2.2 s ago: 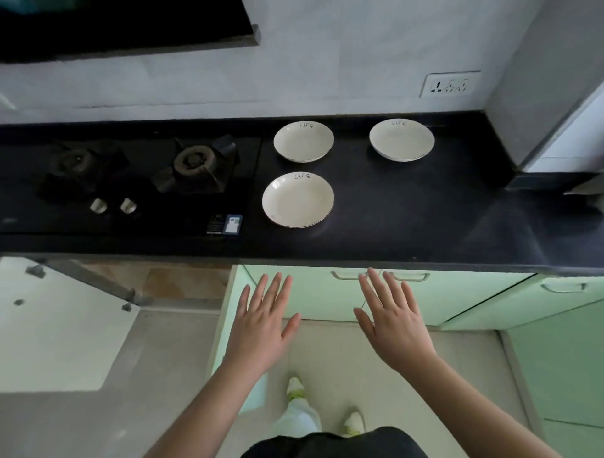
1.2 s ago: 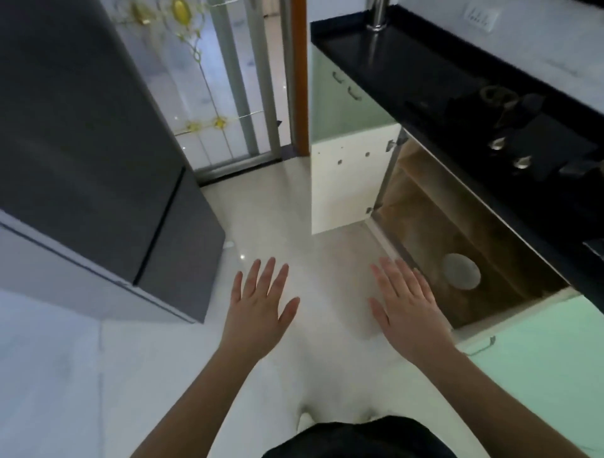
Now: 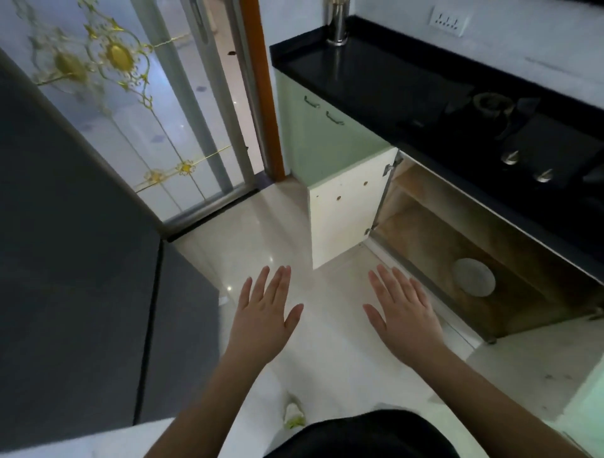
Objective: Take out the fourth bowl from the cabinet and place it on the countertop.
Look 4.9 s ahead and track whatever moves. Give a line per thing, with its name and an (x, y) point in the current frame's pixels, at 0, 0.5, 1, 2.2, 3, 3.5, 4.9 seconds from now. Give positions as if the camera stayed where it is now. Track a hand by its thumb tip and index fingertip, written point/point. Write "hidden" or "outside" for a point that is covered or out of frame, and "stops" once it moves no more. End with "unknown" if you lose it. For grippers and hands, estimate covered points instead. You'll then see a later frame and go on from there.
white shallow bowl with cartoon cats: (474, 277) (474, 277) (474, 277) (474, 277) (474, 277) (474, 277) (456, 280)
left hand: (299, 302)/(285, 267) (402, 256)/(400, 232) (465, 252)/(463, 229) (460, 235)/(465, 228) (445, 269)/(452, 262) (448, 277)/(458, 269) (443, 267)/(448, 266)
right hand: (364, 303)/(373, 271) (474, 286)/(497, 266) (522, 284)/(545, 271) (483, 244)/(500, 243) (467, 274)/(479, 267) (460, 282)/(471, 275) (469, 288)/(469, 288)

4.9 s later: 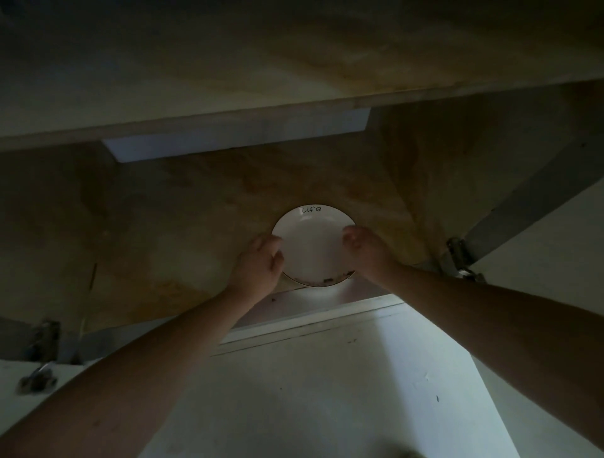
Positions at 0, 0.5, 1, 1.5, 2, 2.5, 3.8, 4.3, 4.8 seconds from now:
white shallow bowl with cartoon cats: (315, 246) (316, 245) (310, 259) (294, 300) outside hidden hidden hidden hidden
left hand: (278, 250)/(283, 240) (241, 223)/(260, 233) (243, 229)/(273, 249) (210, 287)/(246, 292) outside/(136, 439) unknown
right hand: (348, 237)/(344, 237) (379, 212)/(353, 233) (372, 216)/(342, 244) (368, 245)/(338, 278) (390, 321)/(335, 377) unknown

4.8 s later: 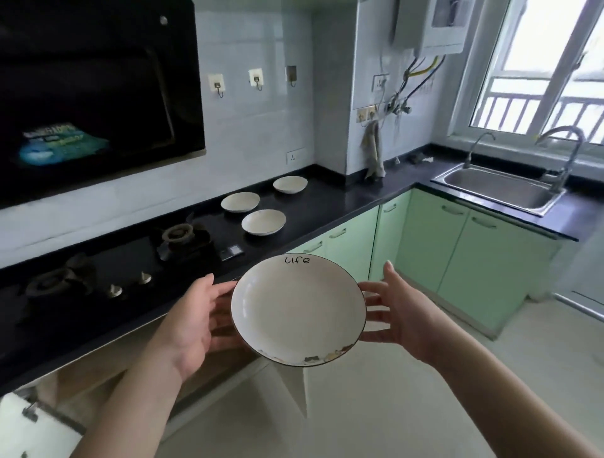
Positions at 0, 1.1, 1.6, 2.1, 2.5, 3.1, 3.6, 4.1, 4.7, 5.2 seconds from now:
white shallow bowl with cartoon cats: (298, 310) (405, 208) (405, 193) (369, 188) (328, 186) (317, 192) (318, 200) stops
left hand: (212, 278)/(242, 286) (353, 188)/(369, 193) (364, 176)/(374, 183) (330, 179)/(342, 184) (294, 183)/(305, 183) (296, 187)/(300, 190) (300, 199)/(298, 202) stops
right hand: (384, 265)/(351, 290) (460, 182)/(437, 200) (447, 176)/(430, 187) (395, 169)/(384, 180) (350, 170)/(342, 179) (335, 182)/(330, 190) (330, 189)/(328, 195) stops

